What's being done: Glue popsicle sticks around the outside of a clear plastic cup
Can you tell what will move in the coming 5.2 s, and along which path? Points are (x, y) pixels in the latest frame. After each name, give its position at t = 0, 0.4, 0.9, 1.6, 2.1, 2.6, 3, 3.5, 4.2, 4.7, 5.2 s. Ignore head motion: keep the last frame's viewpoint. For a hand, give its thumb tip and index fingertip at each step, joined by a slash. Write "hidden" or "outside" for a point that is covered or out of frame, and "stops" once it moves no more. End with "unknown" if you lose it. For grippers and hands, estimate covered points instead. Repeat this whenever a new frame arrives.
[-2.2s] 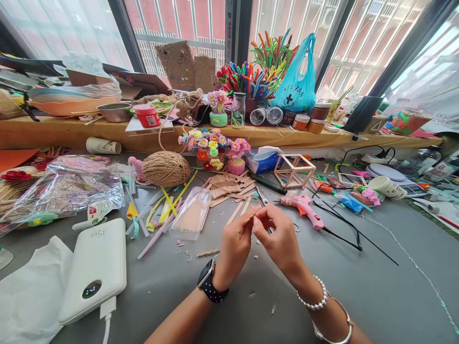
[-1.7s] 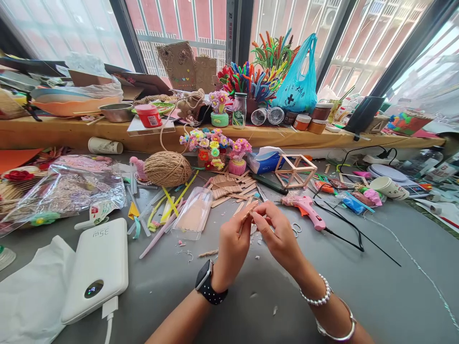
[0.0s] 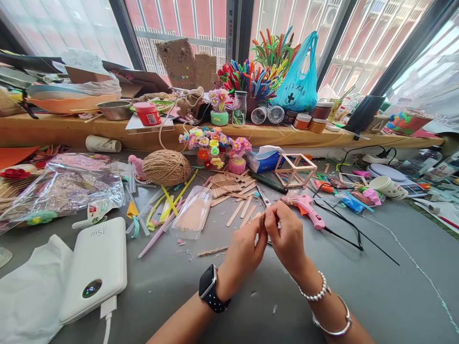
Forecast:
popsicle stick panel: (258, 232) (261, 228) (259, 227) (255, 222) (254, 223) (257, 226) (255, 222) stops
left hand: (267, 228)/(273, 229) (266, 225)/(269, 236) (263, 222)/(262, 237) (260, 223)/(261, 233) (259, 222)/(261, 232) (265, 220)/(262, 232) (260, 220)/(259, 235) (256, 218)/(260, 226) (248, 217)/(258, 201) stops
right hand: (270, 211)/(268, 224) (270, 209)/(269, 223) (269, 207)/(270, 223) (264, 208)/(266, 219) (266, 212)/(264, 223) (274, 209)/(272, 222) (265, 208)/(266, 221) (261, 210)/(257, 217) (260, 213)/(250, 216) (257, 214)/(250, 214) (258, 213)/(250, 220)

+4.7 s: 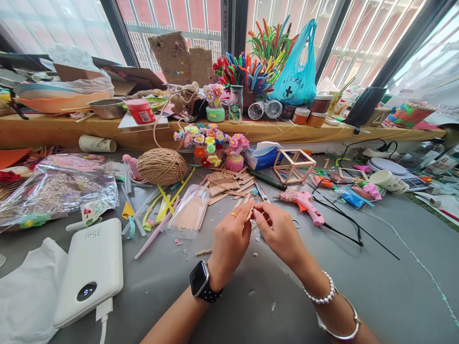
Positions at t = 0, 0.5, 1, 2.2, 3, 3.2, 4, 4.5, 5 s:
popsicle stick panel: (251, 218) (251, 219) (250, 219) (252, 224) (247, 232) (246, 230) (248, 231) (247, 235) (239, 227)
left hand: (248, 217)/(255, 201) (248, 216)/(253, 202) (247, 217)/(253, 203) (258, 219)/(254, 233) (254, 213)/(250, 203) (256, 214)/(254, 214) (254, 221)/(249, 234) (257, 225)/(251, 232) (256, 215)/(254, 212)
right hand: (255, 213)/(247, 213) (255, 211)/(247, 219) (256, 210)/(249, 217) (260, 205)/(262, 220) (258, 205)/(263, 219) (255, 207)/(260, 220) (252, 207)/(255, 220) (256, 208)/(260, 223) (265, 203)/(268, 220)

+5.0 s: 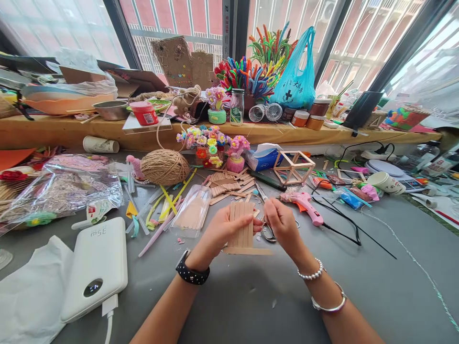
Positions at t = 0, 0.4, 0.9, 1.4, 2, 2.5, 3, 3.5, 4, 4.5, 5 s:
popsicle stick panel: (241, 226) (240, 221) (235, 218) (239, 208) (240, 209) (240, 209) (240, 205) (252, 214) (265, 197) (268, 194) (283, 207)
left hand: (257, 214)/(255, 212) (253, 210)/(253, 208) (237, 196)/(241, 198) (231, 196)/(226, 187) (228, 196)/(224, 195) (228, 196)/(225, 197) (235, 199)/(223, 191) (253, 209)/(254, 209) (239, 201)/(240, 204) (245, 202)/(251, 209) (263, 214)/(264, 229)
right hand: (266, 202)/(269, 219) (265, 200)/(264, 189) (245, 225)/(255, 235) (251, 217)/(260, 230) (251, 218)/(260, 229) (251, 218)/(260, 230) (251, 215)/(257, 228) (258, 204)/(261, 192) (275, 193)/(273, 200) (275, 193)/(272, 194) (264, 201)/(262, 202)

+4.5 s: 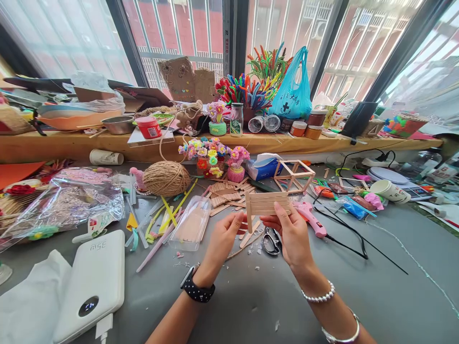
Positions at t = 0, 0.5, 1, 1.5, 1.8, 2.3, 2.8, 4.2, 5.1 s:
popsicle stick panel: (268, 204) (284, 218) (291, 223) (284, 224) (284, 225) (273, 217) (258, 220) (265, 243) (263, 239)
left hand: (245, 213)/(251, 221) (263, 226)/(265, 242) (266, 232)/(271, 251) (259, 236)/(258, 239) (256, 235)/(256, 241) (244, 225)/(244, 215) (236, 219)/(239, 202) (250, 230)/(258, 218) (246, 229)/(258, 218)
right hand: (275, 204)/(273, 205) (265, 212)/(263, 213) (267, 213)/(258, 210) (263, 213)/(256, 214) (263, 213)/(260, 220) (262, 215)/(258, 225) (264, 212)/(258, 224) (258, 220)/(258, 228) (255, 220)/(255, 228)

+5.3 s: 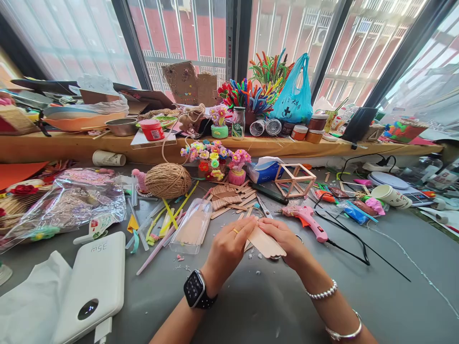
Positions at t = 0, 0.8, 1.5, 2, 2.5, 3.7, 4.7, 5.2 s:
popsicle stick panel: (264, 242) (264, 239) (264, 246) (261, 243) (258, 243) (259, 240) (231, 217) (233, 216)
left hand: (249, 232)/(260, 223) (247, 233)/(259, 224) (250, 235)/(259, 224) (251, 237)/(257, 229) (249, 236)/(255, 229) (249, 237)/(257, 232) (237, 214)/(237, 221) (243, 214)/(244, 219)
right hand: (256, 224)/(254, 231) (256, 224)/(256, 234) (254, 225)/(258, 234) (252, 225)/(254, 237) (250, 226)/(249, 234) (251, 228)/(254, 236) (245, 232)/(244, 240) (247, 229)/(255, 242)

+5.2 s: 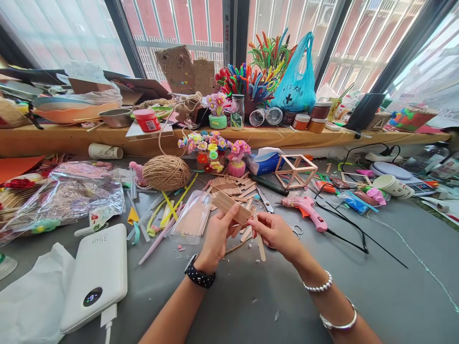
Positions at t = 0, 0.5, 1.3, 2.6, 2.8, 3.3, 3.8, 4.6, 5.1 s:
popsicle stick panel: (232, 207) (230, 206) (228, 208) (222, 212) stops
wooden popsicle stick: (260, 244) (259, 241) (258, 236) (264, 238) (264, 238) (266, 234) (268, 234) (271, 223) (260, 231)
popsicle stick with glue residue: hidden hidden hidden (241, 225) (240, 224) (243, 226) (245, 227) (239, 205) (240, 205)
left hand: (242, 205)/(244, 210) (250, 212)/(245, 227) (248, 212)/(246, 235) (244, 211)/(239, 232) (244, 211)/(242, 226) (246, 213)/(245, 230) (247, 213)/(246, 237) (246, 207)/(250, 219) (250, 215)/(249, 224)
right hand: (247, 220)/(255, 233) (249, 224)/(255, 230) (244, 224)/(258, 232) (250, 220)/(253, 231) (252, 219)/(253, 230) (258, 212)/(260, 228) (258, 211)/(259, 226) (266, 205)/(265, 221) (249, 216)/(256, 237)

